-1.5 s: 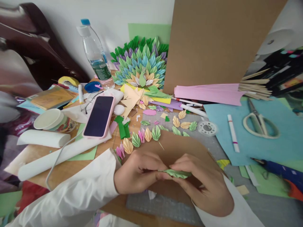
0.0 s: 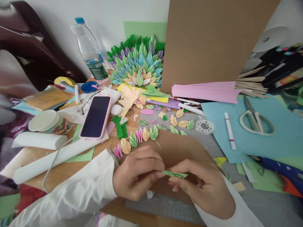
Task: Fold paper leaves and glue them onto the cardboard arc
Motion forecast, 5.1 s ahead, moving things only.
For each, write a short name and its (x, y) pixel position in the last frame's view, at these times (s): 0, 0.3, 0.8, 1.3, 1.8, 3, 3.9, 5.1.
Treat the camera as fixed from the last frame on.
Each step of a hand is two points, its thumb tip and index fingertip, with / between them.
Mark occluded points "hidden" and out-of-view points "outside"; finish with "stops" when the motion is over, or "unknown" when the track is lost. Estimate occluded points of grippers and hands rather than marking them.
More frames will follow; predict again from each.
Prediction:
pleated green paper leaf: (173, 174) (169, 171) (168, 177) (173, 179) (182, 176) (170, 177) (171, 172) (175, 172)
left hand: (162, 174)/(169, 177) (165, 176)/(170, 175) (167, 182)/(169, 182) (166, 190)/(175, 181) (167, 179)/(173, 179) (172, 174)/(165, 181) (169, 167)/(158, 177) (171, 185)/(170, 177)
right hand: (171, 177)/(169, 181) (175, 174)/(172, 182) (173, 181)/(173, 189) (181, 184)/(182, 183) (170, 180)/(174, 177) (167, 182)/(172, 187) (164, 180)/(165, 179) (170, 178)/(180, 174)

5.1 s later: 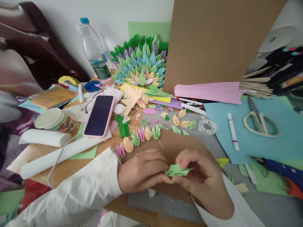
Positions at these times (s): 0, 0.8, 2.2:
pleated green paper leaf: (178, 170) (176, 170) (169, 172)
left hand: (173, 183)/(172, 175) (165, 173)/(171, 171) (171, 180)/(168, 182)
right hand: (172, 177)/(183, 173) (174, 175)/(179, 170) (174, 170)/(176, 175)

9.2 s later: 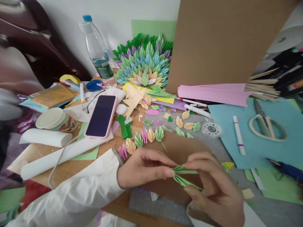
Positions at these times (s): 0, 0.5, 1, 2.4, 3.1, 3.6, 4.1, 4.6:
pleated green paper leaf: (184, 176) (184, 181) (184, 182) (184, 188) (183, 187) (185, 182) (179, 168) (179, 169)
left hand: (177, 178)/(183, 170) (178, 191)/(186, 175) (179, 190)/(191, 179) (180, 197)/(189, 188) (179, 196)/(182, 189) (183, 200)/(181, 192) (180, 190)/(181, 162) (181, 187)/(175, 168)
right hand: (185, 181)/(185, 169) (183, 184)/(186, 177) (184, 186)/(186, 181) (180, 196)/(179, 177) (179, 193)/(180, 186) (181, 183)/(180, 184) (181, 171)/(181, 177) (179, 172)/(179, 177)

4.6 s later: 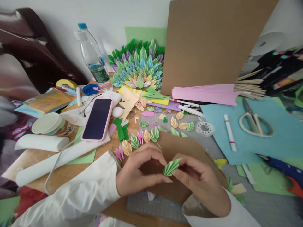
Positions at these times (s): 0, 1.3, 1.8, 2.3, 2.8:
green paper triangles: (153, 94) (153, 94) (155, 95) (152, 95) (159, 151)
left hand: (173, 184)/(168, 166) (135, 143)/(138, 138) (154, 95)/(153, 90) (154, 87)/(153, 82) (152, 141)/(155, 134)
right hand: (172, 170)/(172, 174) (194, 148)/(195, 147) (194, 149)/(194, 148) (195, 148)/(194, 148) (179, 167)/(183, 154)

